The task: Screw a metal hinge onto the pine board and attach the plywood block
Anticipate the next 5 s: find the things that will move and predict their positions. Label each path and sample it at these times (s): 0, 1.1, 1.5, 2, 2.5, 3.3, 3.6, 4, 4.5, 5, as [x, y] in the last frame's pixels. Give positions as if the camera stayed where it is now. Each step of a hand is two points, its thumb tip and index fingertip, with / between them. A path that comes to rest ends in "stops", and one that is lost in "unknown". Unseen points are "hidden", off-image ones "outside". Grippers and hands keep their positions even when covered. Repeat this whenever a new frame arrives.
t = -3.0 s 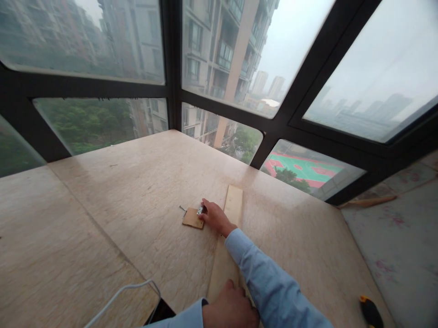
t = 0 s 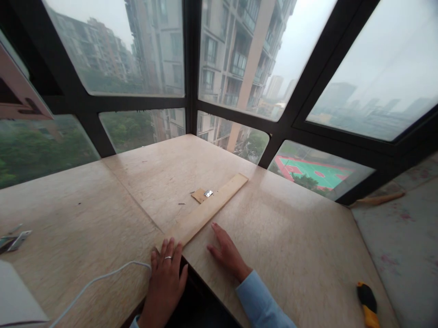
long pine board: [202, 215] [230, 206] [230, 206] [230, 206] [230, 206] [213, 208] [213, 210] [211, 211] [212, 210] [215, 209]
left hand: [180, 261]/[182, 244] [295, 275]/[294, 275] [292, 273]/[293, 275] [293, 272]/[292, 274] [293, 275]/[291, 275] [212, 215]/[203, 202] [212, 221]/[206, 201] [212, 220]/[204, 199] [211, 218]/[203, 199] [213, 217]/[208, 199]
right hand: [212, 248]/[210, 225] [330, 290]/[317, 285] [328, 288]/[317, 285] [329, 288]/[318, 285] [331, 293]/[319, 288] [327, 300]/[317, 292] stops

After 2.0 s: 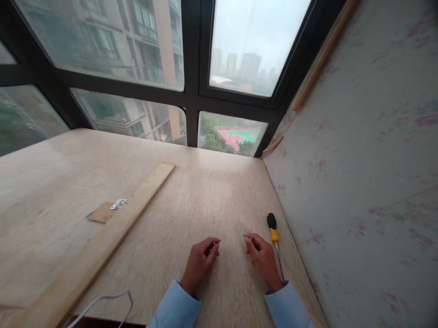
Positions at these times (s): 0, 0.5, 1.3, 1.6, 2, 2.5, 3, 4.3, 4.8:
long pine board: [109, 237] [109, 237] [121, 226] [119, 229] [117, 231] [118, 230] [117, 228] [242, 259] [252, 265]
left hand: [219, 244]/[221, 244] [218, 248]/[220, 246] [127, 234]/[108, 224] [128, 241]/[112, 221] [126, 241]/[108, 220] [124, 239]/[106, 221] [124, 238]/[107, 220] [249, 263]/[232, 250] [261, 272]/[243, 248]
right hand: [247, 238]/[243, 238] [247, 242]/[243, 241] [247, 248]/[244, 243] [247, 248]/[245, 241] [247, 248]/[246, 241] [247, 248]/[245, 242] [247, 250]/[244, 243] [252, 247]/[244, 247] [256, 241]/[250, 246]

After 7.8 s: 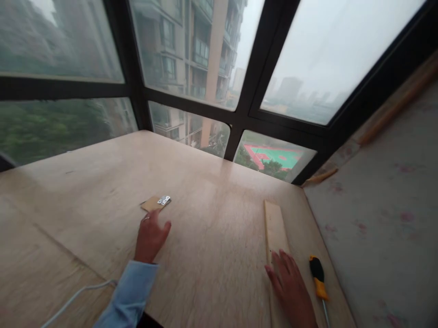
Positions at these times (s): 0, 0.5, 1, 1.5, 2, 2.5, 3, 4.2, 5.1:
long pine board: [281, 269] [290, 301] stops
small metal hinge: [164, 200] [164, 200] [164, 202] [163, 200] [162, 203] [165, 203] hidden [268, 234] [281, 246]
left hand: [167, 220]/[163, 211] [165, 208]/[160, 197] [157, 210]/[169, 195] [160, 206]/[171, 191] [156, 210]/[168, 197] [158, 206]/[169, 200] [179, 197]/[181, 187] [264, 232]/[264, 228] [279, 248]/[276, 236]
right hand: [267, 270]/[270, 254] [272, 277]/[269, 258] [271, 277]/[268, 260] [271, 276]/[271, 257] [276, 277]/[270, 267] [277, 277]/[269, 269] [270, 276]/[270, 259] [278, 263]/[281, 248] [281, 253]/[286, 240]

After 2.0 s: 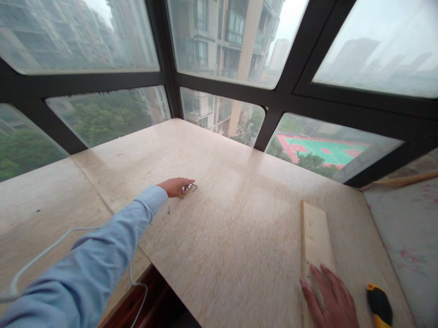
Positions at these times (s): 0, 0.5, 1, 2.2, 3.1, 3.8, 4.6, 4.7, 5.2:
small metal hinge: [189, 188] [191, 188] hidden [314, 245] [333, 264] [328, 265] [325, 265] [324, 265] [320, 266]
left hand: [183, 194]/[195, 183] [185, 190]/[195, 185] [204, 184]/[207, 174] [303, 240]/[301, 234] [324, 265]/[319, 248] [331, 269]/[323, 261] [326, 268]/[317, 260] [325, 268]/[316, 261] [322, 271]/[312, 258]
right hand: [312, 294]/[305, 279] [314, 294]/[303, 282] [304, 291]/[305, 270] [319, 281]/[324, 264] [326, 271]/[334, 256] [318, 275]/[334, 258] [317, 277]/[332, 259] stops

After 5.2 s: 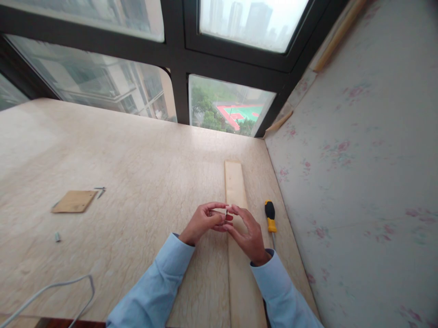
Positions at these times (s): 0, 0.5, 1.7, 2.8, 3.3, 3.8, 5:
right hand: [227, 224]/[231, 205] [226, 226]/[231, 206] [226, 228]/[232, 207] [231, 225]/[233, 207] [229, 226]/[231, 210] [231, 225]/[236, 210] [101, 200]/[103, 203]

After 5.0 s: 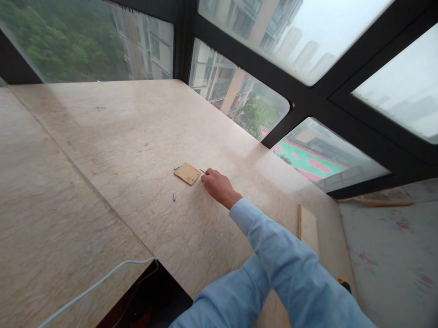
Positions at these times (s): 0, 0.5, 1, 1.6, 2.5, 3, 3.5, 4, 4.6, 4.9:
small metal hinge: hidden hidden hidden [299, 249] [303, 266] [305, 265] [304, 265] [302, 262] stops
small metal screw: hidden [217, 198] [260, 224] [327, 265] [323, 267] [317, 264] [317, 264] [319, 265] [313, 262] [311, 261]
right hand: [207, 181]/[203, 183] [218, 202]/[215, 199] [310, 264]/[300, 254] [334, 269]/[325, 260] [330, 273]/[322, 263] [325, 270]/[319, 261] [326, 270]/[322, 262] [328, 269]/[322, 257] [316, 265]/[313, 250] [316, 265]/[310, 251]

